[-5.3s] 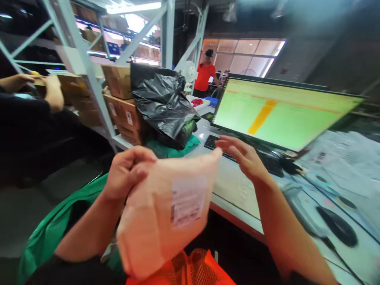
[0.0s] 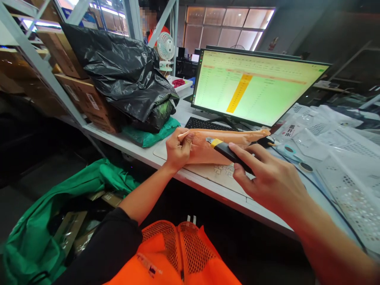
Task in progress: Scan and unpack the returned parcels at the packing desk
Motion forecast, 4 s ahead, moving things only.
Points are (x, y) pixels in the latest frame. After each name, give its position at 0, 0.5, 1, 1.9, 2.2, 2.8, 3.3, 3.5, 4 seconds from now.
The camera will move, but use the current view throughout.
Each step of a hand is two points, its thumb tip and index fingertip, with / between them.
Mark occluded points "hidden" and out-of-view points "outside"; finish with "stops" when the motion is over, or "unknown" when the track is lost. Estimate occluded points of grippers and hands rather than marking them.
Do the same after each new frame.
pink padded mailer: (217, 146) (218, 150) (217, 150) (199, 139) (206, 147) (215, 217) (200, 244) (190, 263) (158, 236)
black and yellow utility knife: (230, 154) (232, 155) (232, 157) (244, 172) (247, 176) stops
left hand: (193, 132)/(191, 137) (193, 138)/(192, 141) (200, 140)/(201, 138) (181, 122)/(177, 123) (189, 123)/(184, 124) (199, 195)/(199, 189) (189, 244)/(178, 237) (190, 232)/(188, 230) (186, 257)/(182, 250)
right hand: (237, 162)/(230, 144) (240, 160)/(228, 145) (240, 163)/(231, 147) (247, 176)/(247, 169) (235, 134)/(234, 136) (194, 176)/(203, 190) (199, 189)/(203, 196) (189, 202)/(189, 205) (178, 203)/(179, 197)

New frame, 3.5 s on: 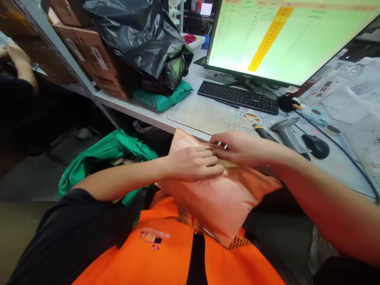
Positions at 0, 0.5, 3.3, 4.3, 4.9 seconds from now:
pink padded mailer: (217, 194) (181, 182) hidden hidden hidden
pale yellow item in white plastic bag: hidden hidden (229, 83) (215, 123) (210, 122)
left hand: (217, 170)/(213, 171) (209, 195)/(204, 190) (232, 108)/(242, 86) (226, 140)/(215, 116) (236, 140)/(236, 121)
right hand: (213, 151)/(212, 154) (198, 156)/(198, 153) outside (252, 132)/(251, 123) (240, 144)/(235, 133)

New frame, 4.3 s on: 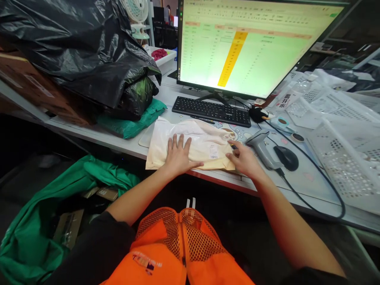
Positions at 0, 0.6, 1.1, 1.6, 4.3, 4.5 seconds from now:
grey barcode scanner: (263, 149) (263, 149) (260, 143) (248, 155) (272, 150) (272, 150)
pale yellow item in white plastic bag: (190, 145) (185, 144) (185, 145) (186, 145) (191, 156) (195, 158)
left hand: (203, 164)/(189, 138) (212, 163)/(211, 141) unknown
right hand: (226, 153)/(225, 142) (217, 166)/(212, 153) (255, 150)/(262, 146) (246, 170)/(249, 167) (211, 140)/(214, 134) (202, 138)/(208, 130)

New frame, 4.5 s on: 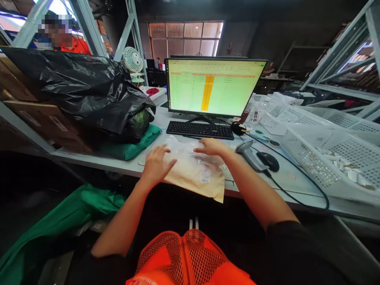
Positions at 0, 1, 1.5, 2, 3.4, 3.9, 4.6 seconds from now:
large black plastic parcel: (86, 91) (86, 91) (86, 91) (86, 91) hidden (204, 158) (197, 229)
pale yellow item in white plastic bag: (190, 169) (230, 244) hidden hidden hidden hidden hidden
left hand: (176, 159)/(170, 154) (219, 208)/(218, 215) unknown
right hand: (194, 152)/(198, 144) (237, 257)/(241, 271) unknown

